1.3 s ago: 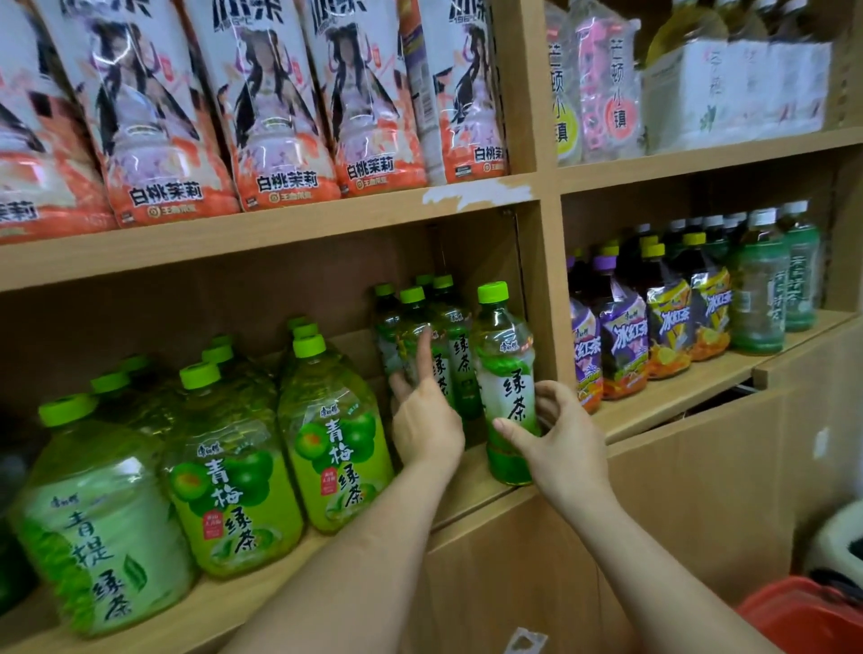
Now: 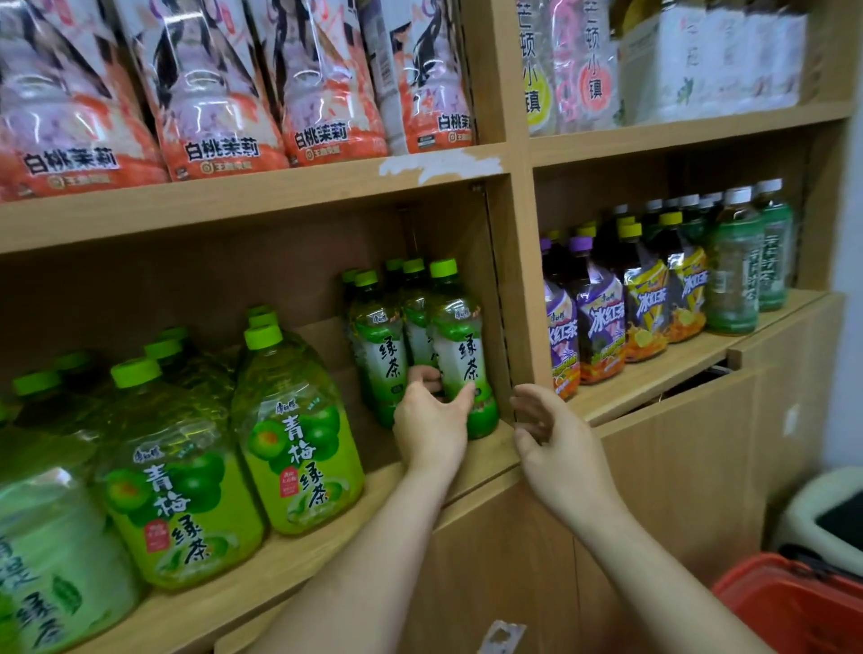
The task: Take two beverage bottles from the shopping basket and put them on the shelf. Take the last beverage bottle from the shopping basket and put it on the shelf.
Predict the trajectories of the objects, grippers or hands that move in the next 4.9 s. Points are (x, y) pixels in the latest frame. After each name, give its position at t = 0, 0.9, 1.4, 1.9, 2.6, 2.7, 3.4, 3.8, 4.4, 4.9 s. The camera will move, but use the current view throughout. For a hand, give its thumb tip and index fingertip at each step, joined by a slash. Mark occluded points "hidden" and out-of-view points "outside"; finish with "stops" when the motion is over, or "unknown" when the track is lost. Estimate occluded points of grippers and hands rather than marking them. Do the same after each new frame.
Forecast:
small green tea bottle with green and white label: (460, 351) (437, 339) stops
small yellow-green plum green tea bottle: hidden hidden outside outside outside outside (397, 419) (419, 390) (412, 377) (403, 359)
left hand: (473, 379)/(441, 376) outside outside outside outside/(665, 547) outside/(565, 515) (432, 429)/(363, 337) (424, 448)/(391, 393) (421, 421)/(386, 405) (409, 413)/(385, 393)
right hand: (521, 436)/(511, 390) outside outside outside outside outside (387, 523)/(444, 435) (432, 453)/(414, 410) (446, 433)/(436, 408) (464, 426)/(459, 361)

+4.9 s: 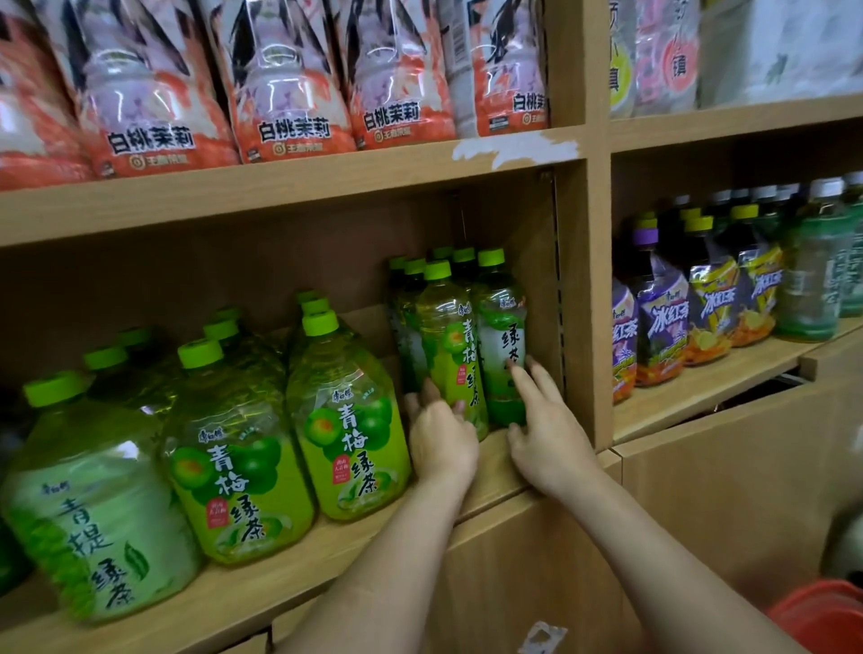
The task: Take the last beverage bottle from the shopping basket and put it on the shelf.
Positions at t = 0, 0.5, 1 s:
left hand: (456, 405)/(431, 383) (353, 484)/(332, 419) (180, 563)/(135, 459)
right hand: (513, 423)/(510, 355) (383, 458)/(413, 385) (290, 475)/(387, 390)

